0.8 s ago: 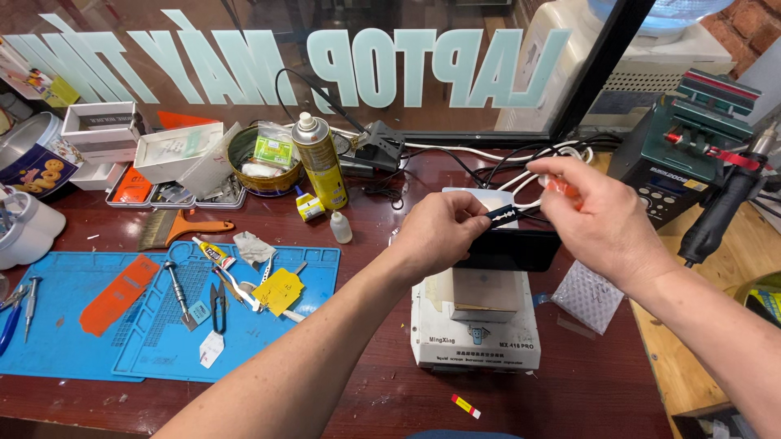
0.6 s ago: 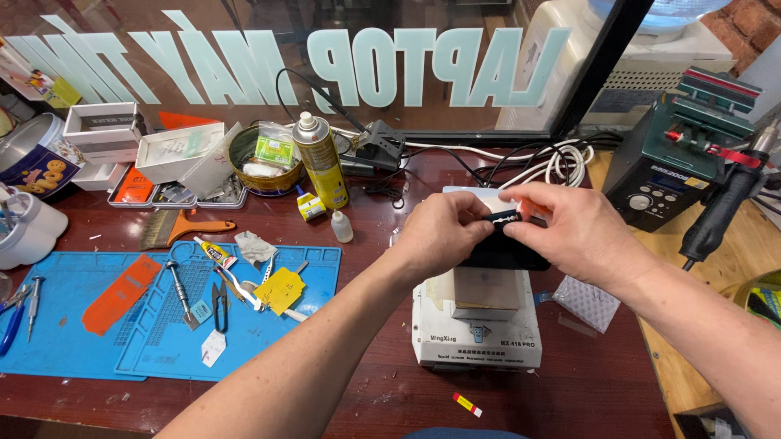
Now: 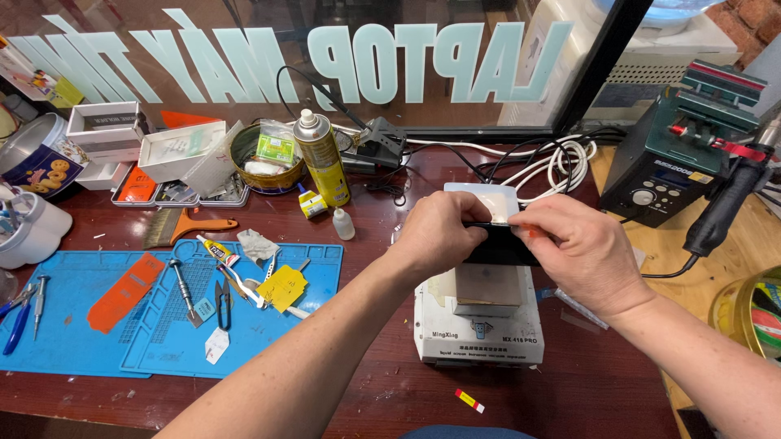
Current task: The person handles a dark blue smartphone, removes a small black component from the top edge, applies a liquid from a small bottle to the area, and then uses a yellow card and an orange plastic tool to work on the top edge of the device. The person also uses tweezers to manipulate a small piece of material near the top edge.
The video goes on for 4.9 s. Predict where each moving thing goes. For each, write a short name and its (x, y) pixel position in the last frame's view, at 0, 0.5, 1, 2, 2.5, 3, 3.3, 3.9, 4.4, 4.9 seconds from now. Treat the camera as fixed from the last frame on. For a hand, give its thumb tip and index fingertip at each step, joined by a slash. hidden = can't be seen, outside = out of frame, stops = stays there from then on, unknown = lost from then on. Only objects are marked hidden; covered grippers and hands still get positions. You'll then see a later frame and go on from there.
double-edge razor blade: (498, 226) (497, 230) (500, 228) (499, 228) (500, 226) (502, 223) (500, 221) (517, 220) (510, 215) (501, 213)
orange plastic tool: (533, 224) (531, 242) (537, 240) (536, 241) (535, 240) (527, 212) (524, 206) hidden hidden hidden
left hand: (480, 236)/(483, 219) (483, 236)/(486, 220) (483, 236)/(486, 220) (483, 235)/(486, 220) (483, 233)/(486, 220) (484, 237)/(487, 222) (483, 237)/(482, 206) (497, 219)/(495, 218) stops
right hand: (523, 231)/(518, 221) (520, 240)/(515, 224) (524, 238)/(519, 225) (525, 238)/(518, 226) (524, 237)/(518, 226) (511, 230)/(522, 220) (509, 233)/(523, 224) (551, 180)/(541, 192) (540, 212)/(531, 217) (513, 223)/(514, 216)

